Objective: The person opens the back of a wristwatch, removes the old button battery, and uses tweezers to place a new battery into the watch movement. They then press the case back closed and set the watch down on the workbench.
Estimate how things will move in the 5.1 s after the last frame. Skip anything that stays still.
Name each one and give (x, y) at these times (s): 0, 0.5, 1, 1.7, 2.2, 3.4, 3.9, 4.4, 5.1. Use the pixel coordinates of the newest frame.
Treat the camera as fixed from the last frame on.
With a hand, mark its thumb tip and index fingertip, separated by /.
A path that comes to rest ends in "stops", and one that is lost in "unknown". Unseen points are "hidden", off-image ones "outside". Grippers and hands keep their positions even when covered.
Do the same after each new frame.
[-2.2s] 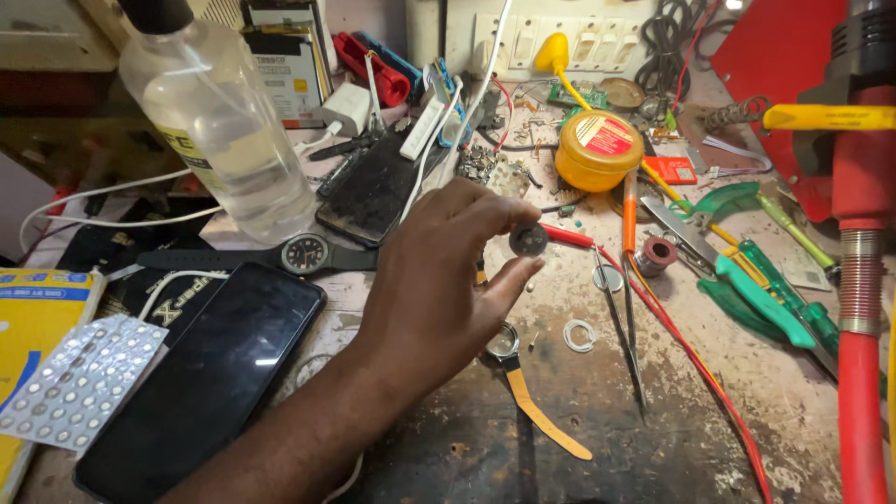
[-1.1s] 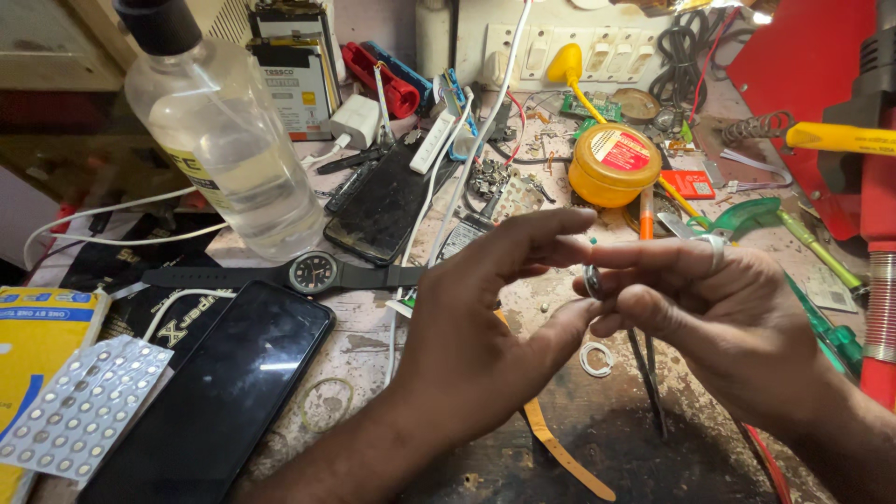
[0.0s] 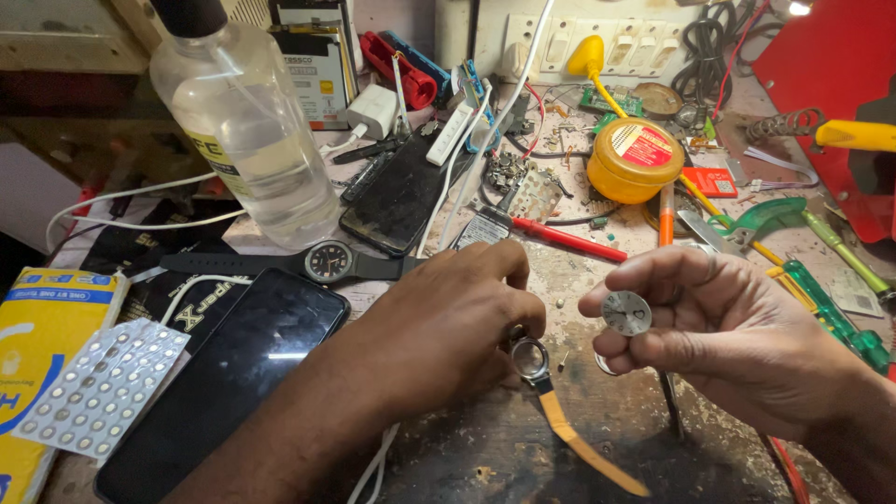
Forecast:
wristwatch with tan and black strap: (528, 358) (572, 353) (590, 315) (600, 335) (605, 324) (606, 296) (597, 306) (572, 245) (587, 260)
round watch movement with dial: (626, 312) (604, 329) (609, 321) (608, 334) (607, 327) (602, 296) (593, 306) (568, 245) (585, 259)
white plastic spacer ring: (606, 364) (606, 364) (606, 364) (606, 364) (606, 364) (606, 364) (606, 364) (606, 364) (616, 321)
left hand: (504, 391)/(527, 344) (556, 385)/(551, 328) (585, 341)/(579, 279) (581, 350)/(589, 306) (575, 328)/(592, 291) (571, 302)/(586, 256) (571, 282)/(579, 265) (543, 248)/(558, 216) (564, 269)/(578, 239)
right hand: (653, 337)/(616, 281) (627, 362)/(612, 291) (638, 346)/(627, 296) (630, 373)/(621, 329) (638, 350)/(622, 314) (629, 359)/(617, 267) (618, 327)/(595, 273) (658, 305)/(645, 273) (625, 343)/(623, 301)

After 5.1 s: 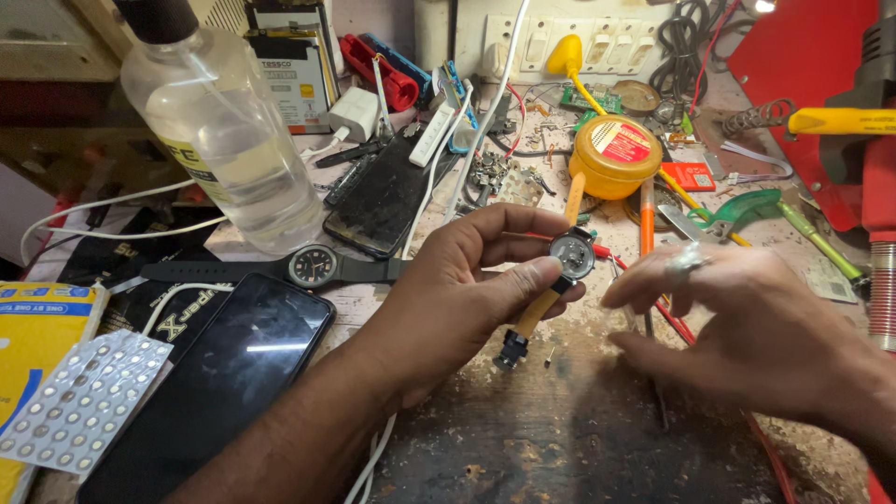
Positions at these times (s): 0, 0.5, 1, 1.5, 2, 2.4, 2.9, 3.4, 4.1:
wristwatch with tan and black strap: (570, 256) (598, 287) (593, 297) (588, 291) (584, 285) (581, 286) (580, 285) (580, 286) (585, 291)
round watch movement with dial: (570, 256) (602, 287) (594, 297) (588, 290) (584, 285) (581, 285) (580, 284) (582, 285) (585, 290)
white plastic spacer ring: (602, 314) (607, 287) (597, 297) (590, 291) (586, 285) (582, 286) (582, 285) (581, 286) (585, 291)
left hand: (550, 266)/(563, 236) (574, 298)/(591, 259) (573, 291)/(588, 272) (568, 286)/(582, 265) (566, 281)/(574, 261) (571, 298)/(568, 261) (566, 282)/(571, 260) (569, 293)/(573, 260) (576, 305)/(574, 270)
right hand: (613, 337)/(610, 296) (619, 320)/(661, 224) (615, 334)/(631, 234) (620, 324)/(632, 248) (625, 307)/(608, 276) (625, 316)/(609, 274) (611, 318)/(607, 278) (611, 316)/(607, 287) (621, 305)/(612, 284)

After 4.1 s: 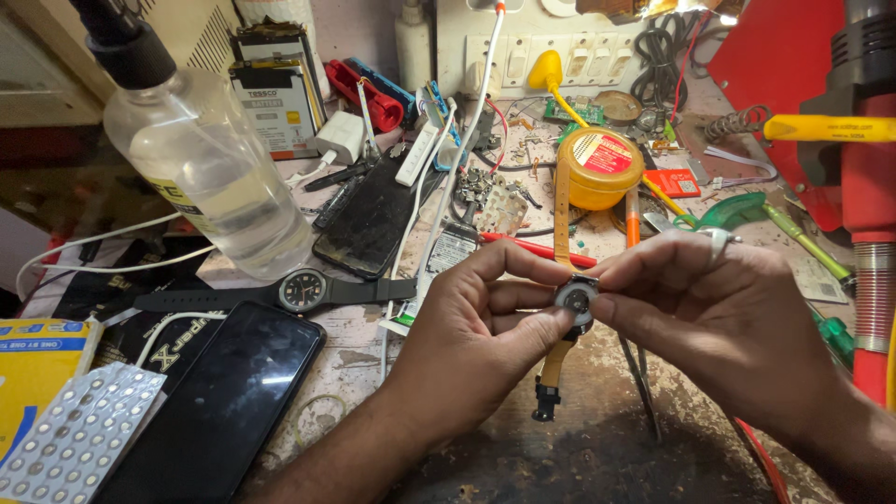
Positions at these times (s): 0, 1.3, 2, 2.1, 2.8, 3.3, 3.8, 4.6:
wristwatch with tan and black strap: (577, 301) (579, 295) (574, 302) (570, 299) (534, 254) (557, 267) (601, 297) (600, 308)
round watch movement with dial: (577, 300) (579, 295) (574, 302) (570, 299) (534, 254) (557, 267) (601, 297) (600, 308)
white plastic spacer ring: (577, 301) (579, 295) (574, 302) (570, 299) (534, 254) (557, 267) (601, 297) (600, 308)
left hand: (568, 316)/(565, 280) (566, 318)/(553, 273) (572, 325)/(544, 286) (569, 323)/(542, 284) (528, 275)/(530, 220) (558, 312)/(558, 235) (596, 353)/(600, 260) (598, 360)/(601, 270)
right hand: (614, 313)/(604, 292) (614, 320)/(598, 276) (604, 306)/(598, 276) (601, 306)/(595, 276) (742, 474)/(725, 439) outside/(758, 502) (715, 330)/(725, 309) (636, 336)/(627, 307)

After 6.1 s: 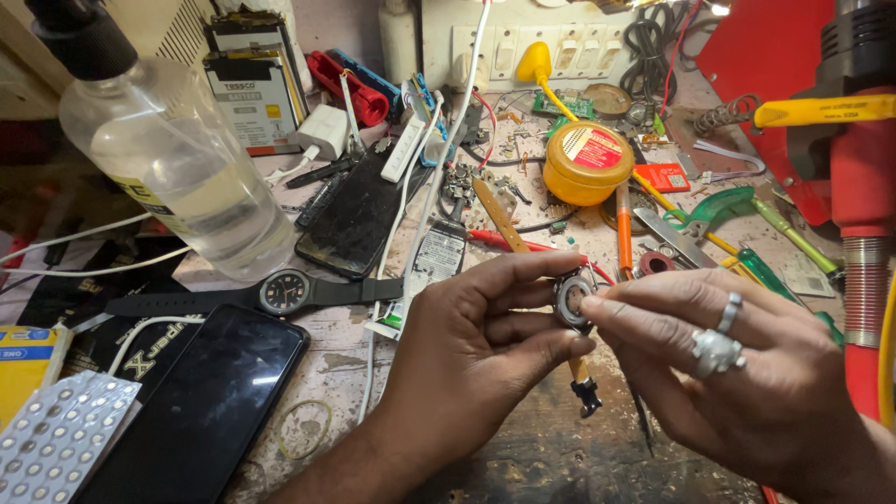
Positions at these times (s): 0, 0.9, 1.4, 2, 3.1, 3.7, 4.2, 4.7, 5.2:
wristwatch with tan and black strap: (574, 301) (550, 295) (520, 268) (521, 264) (577, 304) (583, 308) stops
round watch movement with dial: (575, 301) (550, 295) (520, 268) (521, 264) (577, 304) (583, 308) stops
white plastic spacer ring: (574, 301) (550, 295) (520, 268) (521, 264) (577, 304) (583, 308) stops
small watch crown and stem: (528, 376) (528, 376) hidden hidden (617, 295) (619, 304) (618, 313) stops
left hand: (577, 340)/(579, 262) (548, 310)/(557, 260) (515, 289)/(524, 232) (519, 269)/(529, 223) (573, 343)/(579, 264) (576, 348)/(587, 266) (572, 346)/(590, 267) (572, 344)/(589, 267) (567, 332)/(585, 269)
right hand: (611, 340)/(589, 300) (608, 340)/(608, 283) (643, 272)/(637, 244) (556, 390)/(534, 369) (658, 290)/(636, 281) (635, 307)/(616, 296) (628, 315)/(617, 306) (625, 311)/(611, 305) (630, 319)/(619, 297)

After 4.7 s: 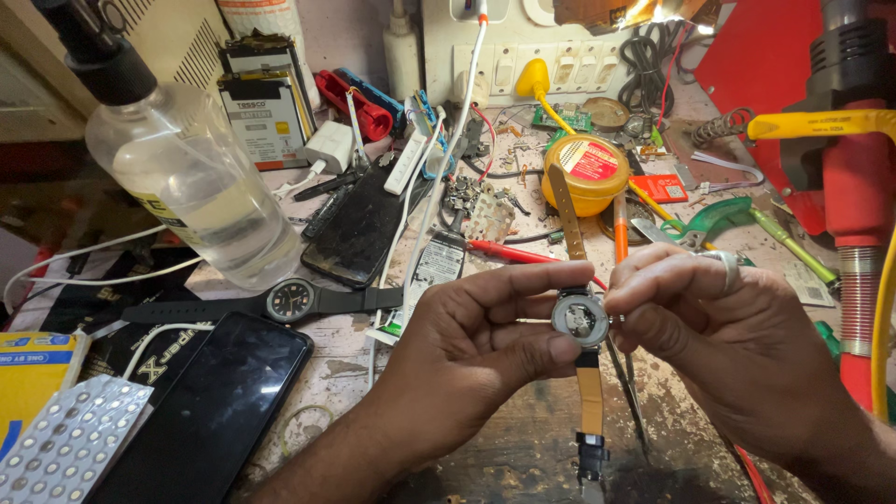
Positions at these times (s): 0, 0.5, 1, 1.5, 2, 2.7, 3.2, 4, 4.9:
wristwatch with tan and black strap: (580, 319) (578, 323) (579, 323) (580, 323) (579, 317) (594, 337) (595, 325) (591, 342) (530, 276)
round watch movement with dial: (580, 319) (578, 323) (579, 323) (580, 323) (579, 317) (594, 337) (595, 325) (591, 342) (530, 276)
white plastic spacer ring: (580, 319) (578, 323) (579, 323) (580, 323) (579, 317) (594, 337) (595, 325) (591, 342) (530, 276)
left hand: (570, 352)/(587, 276) (565, 341)/(584, 279) (567, 334)/(585, 276) (568, 335)/(586, 277) (566, 341)/(579, 272) (576, 360)/(596, 293) (591, 392)/(595, 281) (594, 385)/(599, 300) (540, 321)/(535, 231)
right hand: (624, 320)/(611, 314) (630, 328)/(619, 306) (631, 342)/(624, 313) (635, 344)/(631, 312) (628, 336)/(615, 302) (639, 325)/(623, 313) (645, 312)/(617, 304) (634, 320)/(611, 315) (597, 339)/(605, 312)

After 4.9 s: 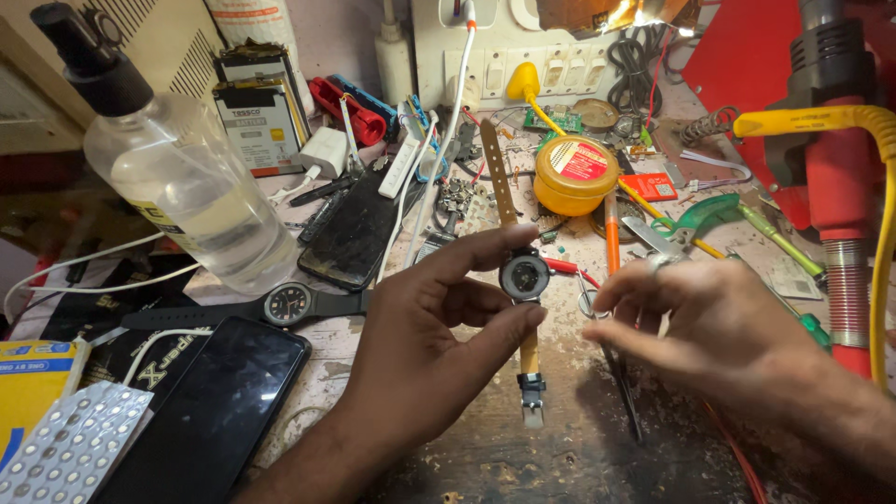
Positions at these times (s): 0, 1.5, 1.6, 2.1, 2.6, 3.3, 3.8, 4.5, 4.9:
wristwatch with tan and black strap: (524, 276) (552, 298) (552, 298) (564, 296) (555, 297) (543, 296) (553, 295) (575, 339) (531, 279)
round watch movement with dial: (524, 276) (552, 298) (552, 298) (564, 296) (555, 297) (545, 299) (553, 297) (539, 285) (531, 279)
white plastic spacer ring: (524, 276) (552, 298) (552, 298) (564, 296) (555, 297) (545, 299) (553, 297) (539, 285) (531, 279)
round metal watch case back: (592, 302) (604, 294) (606, 294) (605, 300) (616, 294) (585, 333) (581, 349) (574, 374) (635, 312)
left hand: (535, 319)/(528, 231) (563, 340)/(557, 259) (562, 339)/(556, 249) (561, 336)/(562, 249) (555, 321)/(543, 252) (550, 323)/(538, 274) (529, 319)/(520, 260) (551, 353)/(583, 295) (550, 307)/(521, 250)
right hand: (593, 337)/(600, 310) (630, 310)/(607, 261) (625, 313)/(609, 276) (629, 311)/(611, 278) (645, 302)/(617, 278) (582, 349)/(576, 335) (586, 361)/(577, 342) (598, 393)/(586, 377) (644, 321)/(637, 290)

